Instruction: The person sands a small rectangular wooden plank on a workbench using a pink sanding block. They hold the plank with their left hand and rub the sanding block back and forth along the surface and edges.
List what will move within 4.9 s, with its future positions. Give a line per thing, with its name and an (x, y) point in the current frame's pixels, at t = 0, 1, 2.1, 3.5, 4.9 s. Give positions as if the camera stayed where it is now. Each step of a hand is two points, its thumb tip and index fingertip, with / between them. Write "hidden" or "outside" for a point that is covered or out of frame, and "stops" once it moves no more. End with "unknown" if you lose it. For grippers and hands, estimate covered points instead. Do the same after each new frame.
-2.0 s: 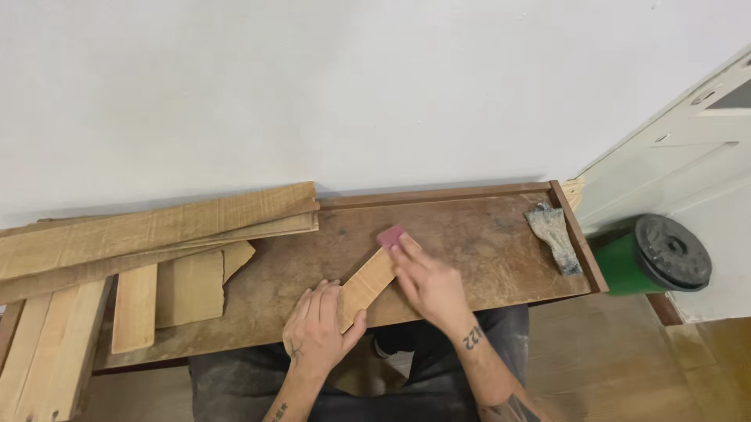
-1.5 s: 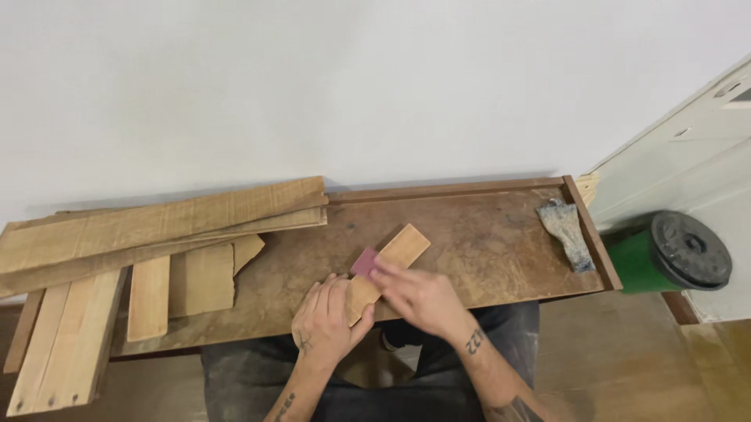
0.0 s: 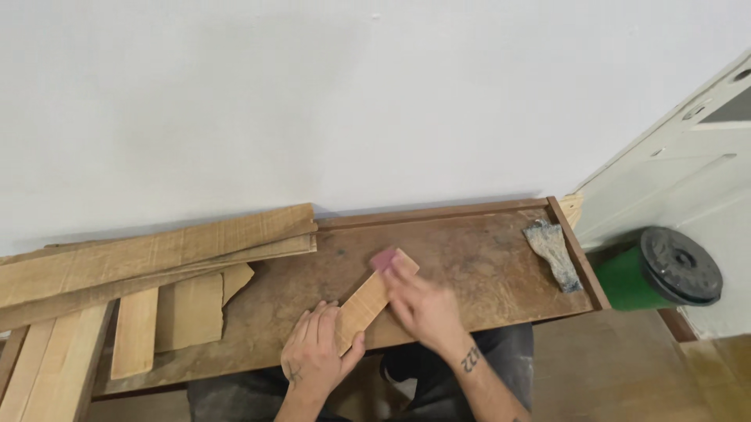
pink sanding block: (386, 261) (387, 260) (373, 278) (426, 245) (374, 282)
small wooden plank: (368, 299) (369, 297) (377, 289) (389, 268) (395, 279)
left hand: (361, 330)/(338, 309) (360, 329)/(336, 307) (368, 328)/(344, 297) (367, 306)/(381, 254) (374, 343)/(388, 270)
right hand: (390, 294)/(380, 275) (393, 295)/(384, 276) (392, 303)/(382, 283) (421, 279)/(413, 259) (388, 306)/(380, 284)

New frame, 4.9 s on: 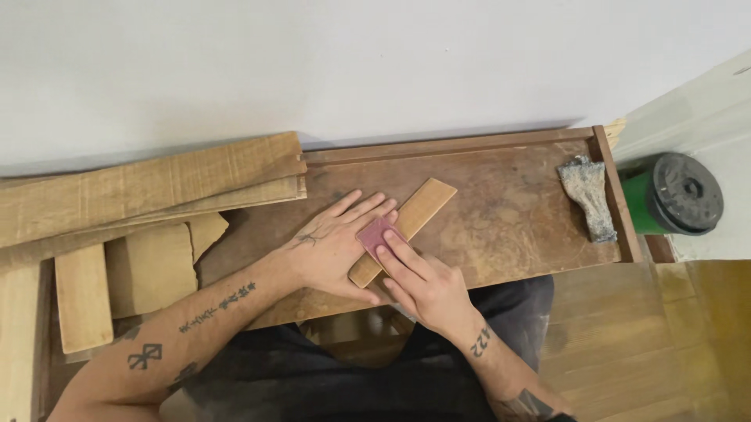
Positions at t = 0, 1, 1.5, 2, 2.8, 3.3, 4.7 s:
pink sanding block: (379, 237) (412, 204) (386, 230) (417, 207) (377, 251) (442, 193) (440, 196)
right hand: (395, 265)/(386, 240) (418, 247)/(409, 220) (410, 263)/(397, 239) (421, 249)/(412, 226) (402, 275)/(388, 252) (435, 239)/(426, 213) (434, 238)/(426, 211)

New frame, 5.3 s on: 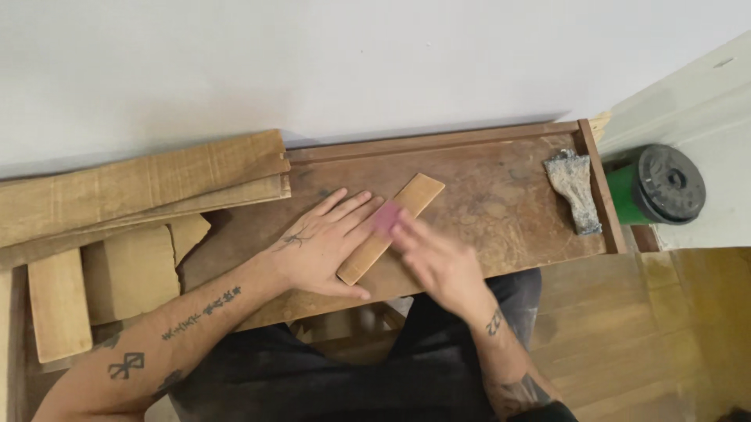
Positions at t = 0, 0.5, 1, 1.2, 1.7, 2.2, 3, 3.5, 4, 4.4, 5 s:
pink sanding block: (390, 219) (396, 212) (359, 256) (409, 201) (366, 242) (424, 195) (368, 241) (392, 217) (402, 203) (368, 236) (417, 196)
right hand: (406, 258)/(390, 234) (406, 254)/(395, 230) (385, 282)/(372, 259) (411, 249)/(400, 223) (393, 273)/(380, 248) (424, 242)/(415, 215) (395, 269)/(381, 244) (408, 254)/(394, 233) (408, 249)/(397, 225) (393, 265)/(382, 239) (417, 242)/(406, 216)

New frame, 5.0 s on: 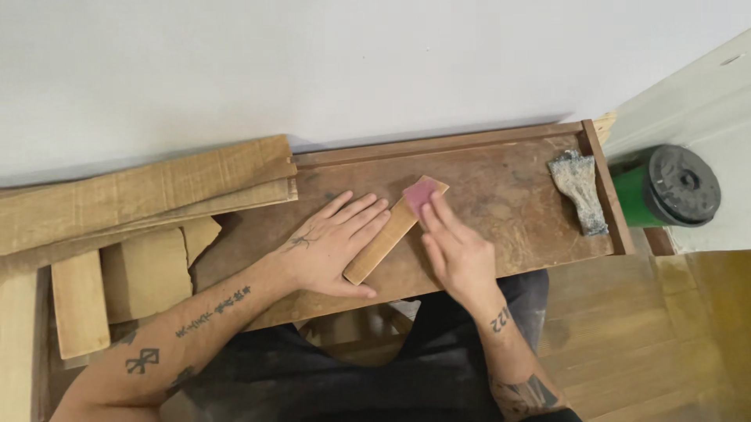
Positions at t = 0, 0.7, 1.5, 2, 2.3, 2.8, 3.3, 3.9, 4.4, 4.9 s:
pink sanding block: (421, 195) (402, 210) (364, 257) (427, 196) (401, 209) (406, 199) (368, 237) (381, 225) (394, 216) (414, 200)
right hand: (420, 240)/(410, 214) (414, 252)/(402, 230) (393, 276)/(377, 257) (424, 242)/(413, 219) (415, 250)/(401, 230) (411, 245)/(401, 219) (392, 265)/(379, 239) (402, 260)/(393, 232) (404, 253)/(395, 230) (416, 245)/(407, 219)

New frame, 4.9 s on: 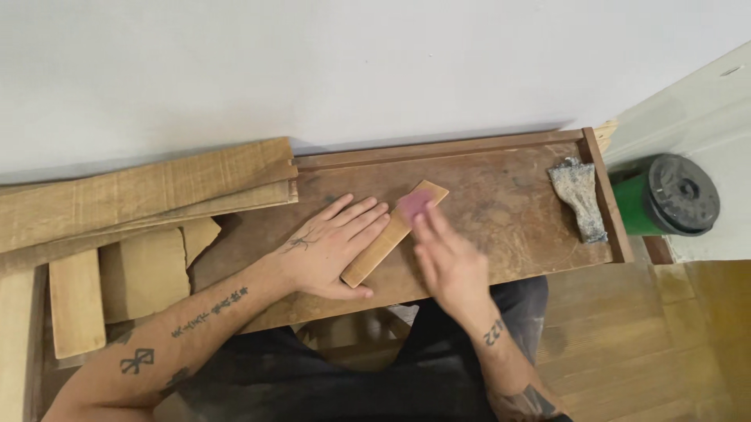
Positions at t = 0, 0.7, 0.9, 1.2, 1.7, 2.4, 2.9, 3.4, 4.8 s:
pink sanding block: (414, 206) (392, 226) (388, 226) (374, 245) (422, 208) (422, 228) (420, 223) (378, 245) (445, 208)
small wooden plank: (393, 233) (395, 236) (395, 234) (400, 232) (396, 238) (398, 250) (395, 245) (399, 241) (401, 237)
left hand: (373, 299)/(388, 223) (379, 300)/(392, 217) (376, 302)/(388, 219) (380, 298)/(394, 218) (377, 304)/(392, 221) (377, 294)/(383, 247) (372, 284)/(373, 249) (373, 283)/(374, 250) (378, 282)/(380, 242)
right hand: (417, 251)/(408, 225) (404, 264)/(397, 235) (406, 265)/(397, 238) (397, 272)/(386, 247) (416, 249)/(411, 223) (420, 265)/(416, 240) (421, 258)/(414, 234) (400, 269)/(392, 246) (433, 253)/(429, 227)

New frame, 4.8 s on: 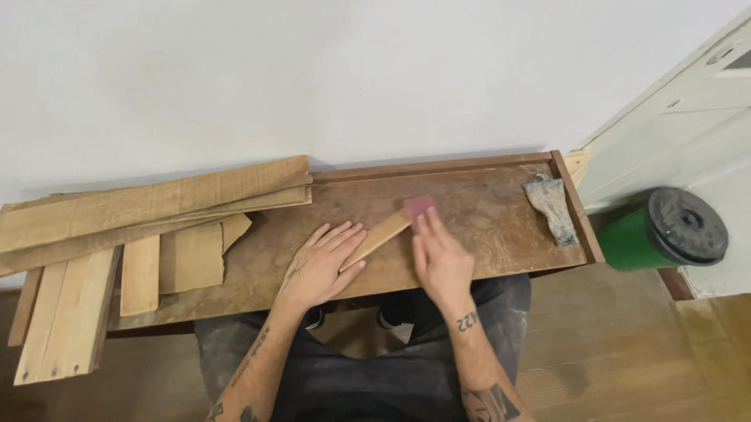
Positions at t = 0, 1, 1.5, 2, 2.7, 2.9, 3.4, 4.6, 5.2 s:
pink sanding block: (419, 209) (363, 240) (404, 214) (382, 231) (372, 235) (413, 211) (380, 229) (390, 224) (414, 216)
right hand: (411, 246)/(407, 224) (360, 262)/(359, 241) (397, 242)/(394, 223) (390, 253)/(384, 235) (380, 254)/(373, 235) (403, 240)/(401, 220) (387, 251)/(381, 234) (392, 251)/(388, 230) (405, 246)/(401, 225)

